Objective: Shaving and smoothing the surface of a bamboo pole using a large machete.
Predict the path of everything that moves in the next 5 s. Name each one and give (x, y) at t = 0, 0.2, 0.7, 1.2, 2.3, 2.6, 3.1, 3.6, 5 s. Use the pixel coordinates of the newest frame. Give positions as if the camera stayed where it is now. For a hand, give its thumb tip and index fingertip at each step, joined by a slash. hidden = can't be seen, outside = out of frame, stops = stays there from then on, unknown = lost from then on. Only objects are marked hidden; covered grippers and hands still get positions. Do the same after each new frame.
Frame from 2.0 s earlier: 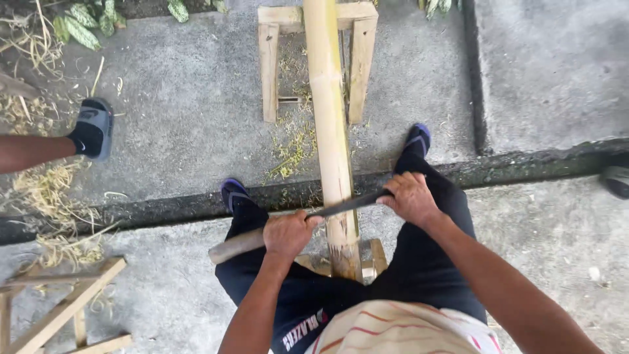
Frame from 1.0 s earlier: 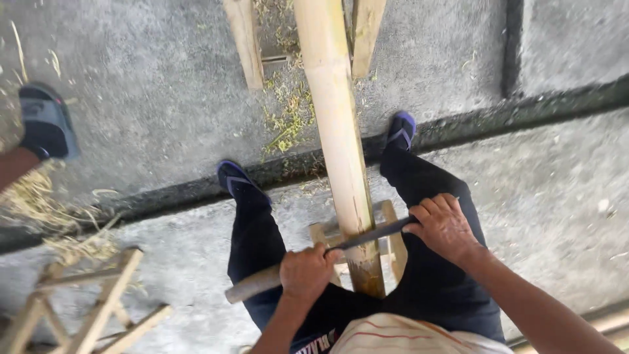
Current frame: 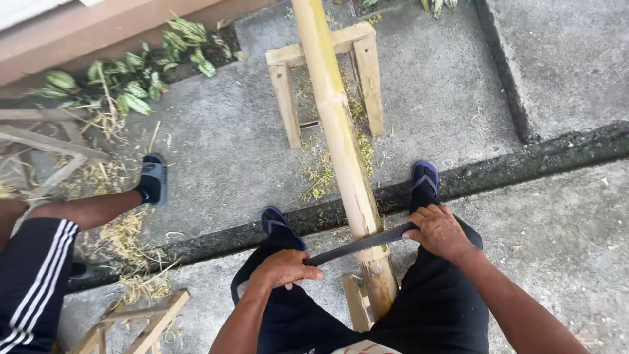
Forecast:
machete with wooden handle: (334, 254) (344, 267) (339, 201) (323, 142) (334, 129) (331, 132) (325, 114) (334, 157) (331, 162)
left hand: (321, 279)/(301, 275) (327, 305)/(314, 288) (311, 224)/(293, 214) (284, 156)/(275, 154) (290, 154)/(284, 157) (291, 162)/(283, 160) (292, 140)/(281, 139) (290, 163)/(280, 149) (290, 158)/(283, 152)
right hand: (404, 238)/(411, 224) (412, 244)/(417, 230) (403, 181)/(404, 159) (396, 116)/(387, 108) (406, 99)/(399, 94) (410, 97)/(395, 93) (406, 90)/(392, 80) (401, 122)/(392, 116) (398, 135)/(389, 120)

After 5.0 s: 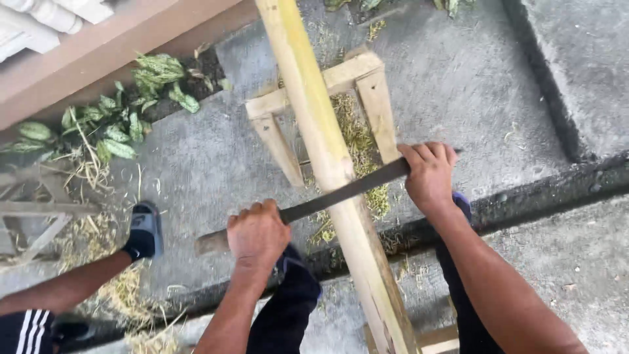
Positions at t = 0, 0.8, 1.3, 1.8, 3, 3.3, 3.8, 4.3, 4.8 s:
machete with wooden handle: (329, 199) (302, 154) (305, 160) (304, 165) (284, 248) (261, 243) (277, 262) (290, 308) (326, 342)
left hand: (279, 200)/(269, 195) (279, 166)/(261, 172) (277, 174)/(262, 183) (277, 179)/(265, 184) (292, 290)/(302, 302) (273, 285)/(288, 296) (286, 283)/(299, 297) (301, 308)/(307, 321) (329, 331)/(336, 342)
right hand: (414, 155)/(400, 137) (372, 123)/(383, 118) (373, 128)/(382, 122) (376, 129)/(383, 120) (356, 229)/(367, 191) (320, 162)/(316, 133) (353, 349)/(356, 324) (397, 324)/(389, 292) (545, 325)/(495, 295)

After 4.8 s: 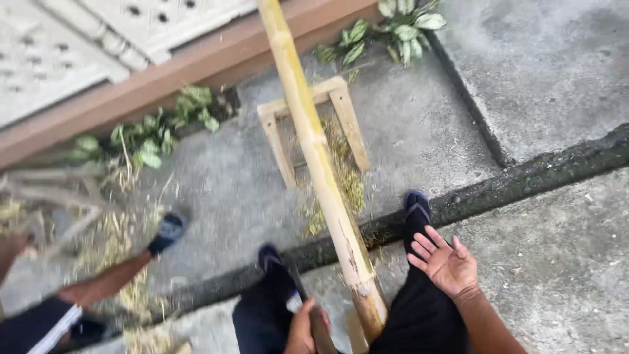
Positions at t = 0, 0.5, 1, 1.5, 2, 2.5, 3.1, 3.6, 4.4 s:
machete with wooden handle: (307, 305) (312, 307) (279, 212) (299, 199) (292, 192) (313, 252) (301, 201) (292, 177) (291, 181)
left hand: (310, 295)/(316, 305) (319, 303)/(323, 305) (286, 233)/(292, 242) (290, 206)/(287, 218) (289, 198)/(282, 209) (305, 255)/(294, 268) (289, 199)/(278, 211) (287, 192)/(276, 202) (285, 192)/(275, 204)
right hand: (453, 234)/(424, 226) (439, 226)/(412, 225) (350, 195)/(346, 182) (345, 163)/(347, 149) (345, 171)/(349, 155) (363, 230)/(370, 214) (354, 177)/(359, 161) (349, 167)/(358, 155) (345, 165)/(351, 149)

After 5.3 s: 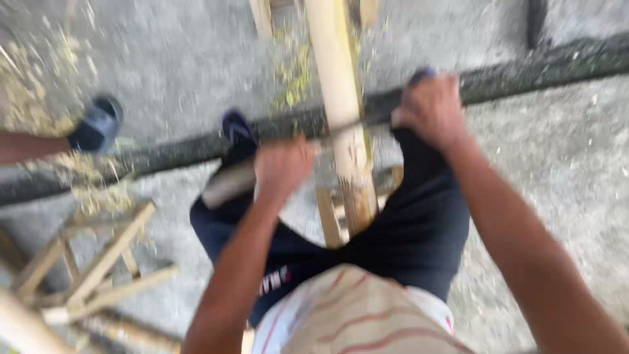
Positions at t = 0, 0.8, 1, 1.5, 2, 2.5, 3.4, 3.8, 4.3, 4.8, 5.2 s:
machete with wooden handle: (322, 138) (325, 137) (329, 150) (326, 138) (330, 151) (326, 143) (328, 169) (332, 173) (324, 146) (327, 144) (332, 171)
left hand: (315, 148)/(299, 154) (320, 147)/(299, 156) (324, 158)/(303, 164) (319, 147)/(302, 154) (321, 172)/(306, 176) (320, 156)/(303, 164) (321, 179)/(303, 188) (322, 178)/(301, 188) (317, 165)/(297, 173) (326, 161)/(303, 174) (317, 167)/(297, 175)
right hand: (394, 124)/(405, 104) (396, 132)/(409, 117) (398, 140)/(412, 122) (396, 121)/(409, 106) (398, 155)/(408, 133) (396, 134)/(412, 115) (398, 157)/(415, 136) (396, 168)/(415, 150) (388, 147)/(403, 127) (402, 134)/(421, 116) (401, 156)/(411, 141)

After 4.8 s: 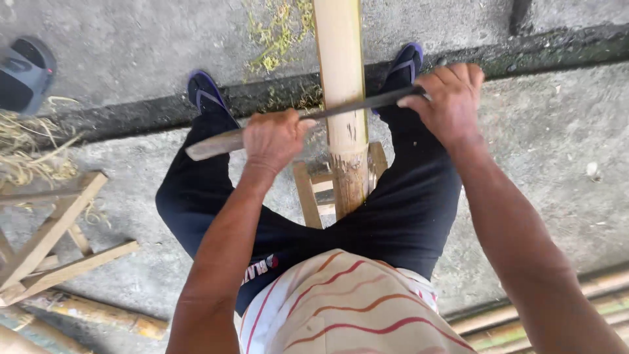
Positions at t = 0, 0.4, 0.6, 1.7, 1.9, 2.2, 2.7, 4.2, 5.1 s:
machete with wooden handle: (322, 114) (326, 143) (324, 115) (320, 134) (323, 150) (326, 164) (313, 96) (321, 145) (322, 93)
left hand: (320, 133)/(294, 145) (310, 139)/(288, 146) (309, 135)/(286, 140) (306, 146)/(287, 152) (308, 152)/(288, 159) (312, 167)/(291, 174) (303, 118)/(284, 125) (313, 159)/(298, 159) (311, 104)/(292, 113)
right hand: (402, 108)/(423, 90) (398, 131)/(410, 116) (396, 116)/(412, 102) (390, 120)/(402, 101) (395, 125)/(408, 106) (396, 135)/(405, 118) (374, 75)/(391, 51) (390, 136)/(402, 117) (401, 76)/(421, 55)

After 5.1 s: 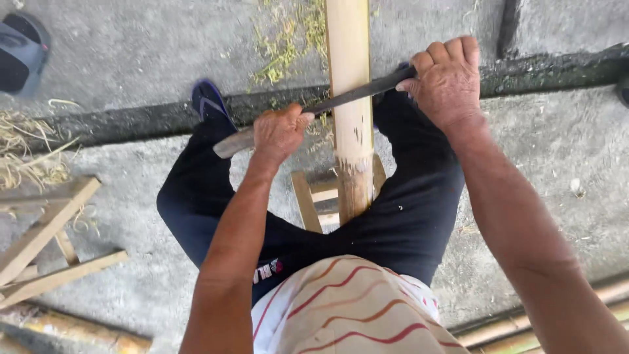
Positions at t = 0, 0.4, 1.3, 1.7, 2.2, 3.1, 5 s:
machete with wooden handle: (324, 105) (327, 143) (271, 77) (263, 142) (268, 147) (281, 137) outside
long shaved bamboo pole: (349, 69) (349, 69) (349, 69) (356, 33) (365, 33) (349, 13) outside
left hand: (313, 115)/(294, 124) (319, 169)/(306, 176) (280, 140)/(287, 132) (278, 156)/(288, 160) (287, 157)/(293, 158) (299, 147)/(302, 148) outside
right hand: (401, 90)/(420, 71) (394, 148)/(411, 117) (340, 101)/(352, 60) outside (353, 24)/(375, 6) (335, 61)/(364, 34) outside

